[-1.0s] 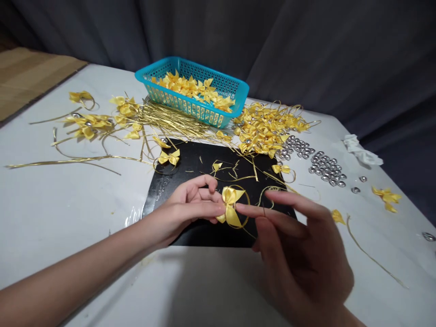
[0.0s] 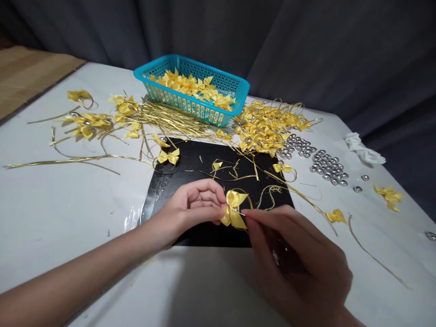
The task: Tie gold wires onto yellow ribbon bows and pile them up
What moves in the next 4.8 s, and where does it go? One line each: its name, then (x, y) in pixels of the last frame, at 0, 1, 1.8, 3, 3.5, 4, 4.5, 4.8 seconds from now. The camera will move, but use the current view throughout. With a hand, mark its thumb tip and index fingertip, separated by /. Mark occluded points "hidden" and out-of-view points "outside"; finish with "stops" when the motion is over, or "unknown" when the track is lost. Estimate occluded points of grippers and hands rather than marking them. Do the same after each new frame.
thin gold wire: (243, 214) (244, 216) (247, 215) (243, 208) stops
right hand: (252, 225)/(244, 219) (249, 225)/(244, 223) (246, 222)/(240, 222) (239, 222)/(236, 226) (240, 221)/(234, 224) (236, 221)/(231, 226) stops

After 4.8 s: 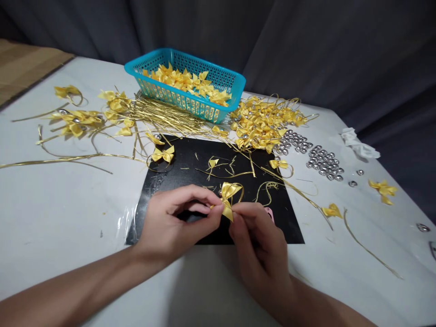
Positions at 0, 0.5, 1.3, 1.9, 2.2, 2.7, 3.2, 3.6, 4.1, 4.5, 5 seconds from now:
yellow ribbon bow: (228, 199) (227, 199) (229, 204) (230, 211) (227, 207) (225, 199) (233, 211) (230, 214) (228, 214) (231, 222) (226, 204)
thin gold wire: (238, 203) (237, 200) (239, 212) (225, 199) (217, 192) (230, 176) (264, 194) (272, 200) (251, 190) (253, 194) (239, 217)
left hand: (219, 208)/(220, 209) (217, 210)/(223, 210) (218, 211)/(225, 217) (219, 214)/(225, 221) (216, 210)/(223, 213) (215, 209)/(221, 212) (231, 218)/(223, 218) (229, 215)/(219, 215) (226, 216)/(216, 216) (228, 224)/(218, 220) (223, 206)/(214, 207)
right hand: (233, 219)/(228, 225) (231, 215)/(223, 216) (244, 201)/(241, 197) (222, 201)/(224, 213) (218, 183)/(220, 197) (230, 137)/(232, 154) (253, 134)/(251, 150) (287, 114)/(287, 155) (264, 135)/(263, 148) (256, 146)/(252, 153) (246, 209)/(246, 220)

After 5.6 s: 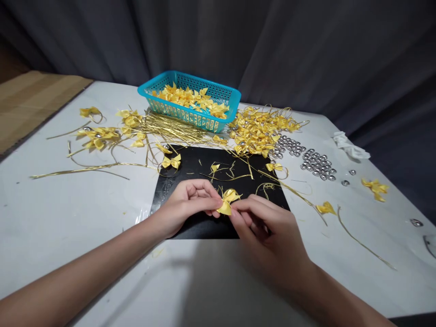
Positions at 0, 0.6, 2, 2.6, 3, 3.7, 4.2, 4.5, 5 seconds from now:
thin gold wire: (238, 198) (242, 199) (240, 210) (228, 202) (232, 204) (225, 208) (229, 211) (232, 213) (236, 216)
left hand: (225, 203)/(218, 204) (227, 205)/(220, 206) (221, 200)/(215, 199) (224, 204)/(216, 203) (219, 204)/(215, 203) (216, 208)/(220, 210) (216, 204)/(218, 210) (220, 202)/(220, 209) (223, 209)/(229, 212)
right hand: (234, 210)/(228, 221) (247, 194)/(248, 201) (256, 217)/(261, 235) (232, 200)/(225, 205) (241, 207)/(240, 219) (226, 207)/(231, 212) (229, 205)/(223, 212) (228, 207)/(222, 212) (223, 191)/(223, 196)

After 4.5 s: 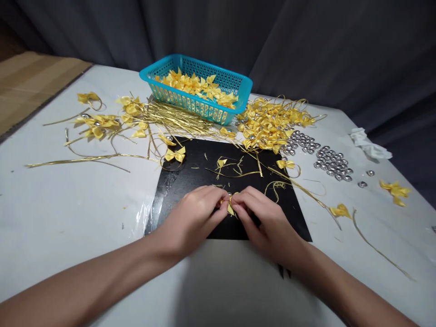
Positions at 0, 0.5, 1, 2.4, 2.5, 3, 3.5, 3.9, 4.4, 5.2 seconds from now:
yellow ribbon bow: (230, 205) (243, 209) (243, 206) (242, 211) (241, 211) (242, 208) (242, 208) (243, 212) (241, 210) (236, 194)
thin gold wire: (242, 214) (247, 218) (245, 213) (245, 222) (243, 223) (240, 199) (248, 212) (247, 222) (240, 220) (234, 196)
left hand: (227, 201)/(228, 208) (232, 209)/(239, 213) (229, 208)/(239, 210) (228, 209)/(238, 213) (229, 209)/(238, 214) (228, 203)/(235, 207) (231, 207)/(235, 213) (231, 208)/(239, 216) (227, 204)/(233, 208) (225, 200)/(230, 203)
right hand: (237, 207)/(230, 212) (233, 190)/(232, 194) (243, 187)/(245, 196) (243, 192)/(243, 202) (243, 192)/(243, 204) (242, 186)/(241, 192) (242, 186)/(246, 191) (239, 189)/(242, 198) (236, 191)/(240, 202) (239, 202)/(238, 205)

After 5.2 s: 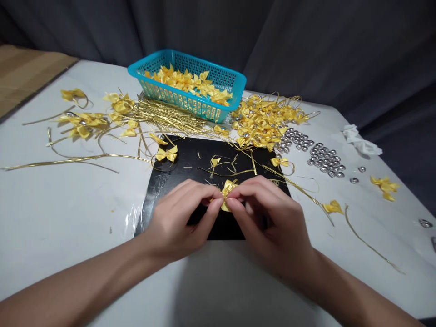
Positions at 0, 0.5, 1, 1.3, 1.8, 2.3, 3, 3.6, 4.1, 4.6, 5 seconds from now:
yellow ribbon bow: (228, 193) (225, 197) (225, 192) (226, 192) (237, 218) (236, 213) (228, 203) (222, 190) (222, 191) (220, 187) (219, 188)
thin gold wire: (225, 196) (221, 193) (212, 185) (212, 185) (243, 217) (243, 220) (238, 213) (231, 197) (230, 196) (233, 194) (228, 195)
left hand: (217, 200)/(221, 203) (216, 198)/(219, 201) (214, 198)/(218, 199) (216, 200)/(221, 204) (223, 218)/(233, 224) (222, 212)/(230, 217) (217, 202)/(222, 204) (209, 189)/(212, 192) (210, 190)/(214, 194) (207, 185)/(211, 189) (208, 187)/(211, 190)
right hand: (230, 202)/(229, 205) (231, 201)/(226, 203) (230, 201)/(226, 198) (231, 203)/(227, 199) (220, 196)/(217, 199) (231, 192)/(239, 202) (237, 191)/(249, 200) (241, 194)/(231, 194) (237, 194)/(231, 196) (246, 204)/(236, 195) (238, 200)/(226, 195)

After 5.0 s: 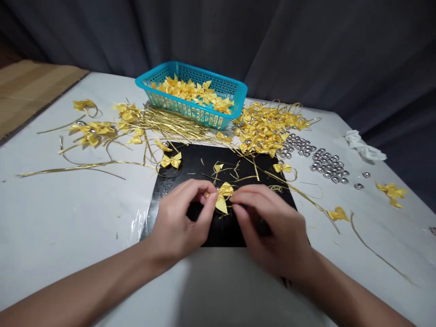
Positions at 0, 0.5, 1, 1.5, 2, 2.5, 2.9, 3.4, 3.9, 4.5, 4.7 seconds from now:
yellow ribbon bow: (223, 195) (222, 193) (224, 195) (228, 203) (228, 199) (224, 194) (225, 196) (225, 200) (220, 193) (223, 197) (223, 198)
thin gold wire: (231, 202) (235, 197) (248, 202) (251, 214) (259, 203) (238, 196) (233, 196) (232, 201) (232, 211) (247, 198) (245, 205)
left hand: (211, 194)/(215, 197) (210, 193)/(212, 196) (212, 193)/(216, 197) (218, 201)/(222, 204) (216, 196)/(220, 200) (212, 192)/(215, 195) (215, 195)/(217, 197) (215, 196)/(219, 201) (212, 192)/(215, 195) (212, 194)/(217, 200) (211, 194)/(215, 200)
right hand: (241, 207)/(229, 202) (218, 207)/(222, 218) (258, 211)/(251, 193) (278, 247)/(272, 233) (286, 211)/(288, 206) (309, 187)/(311, 186) (232, 197)/(233, 195) (238, 201)/(229, 196) (243, 218)/(246, 233) (264, 195)/(264, 204) (255, 194)/(265, 209)

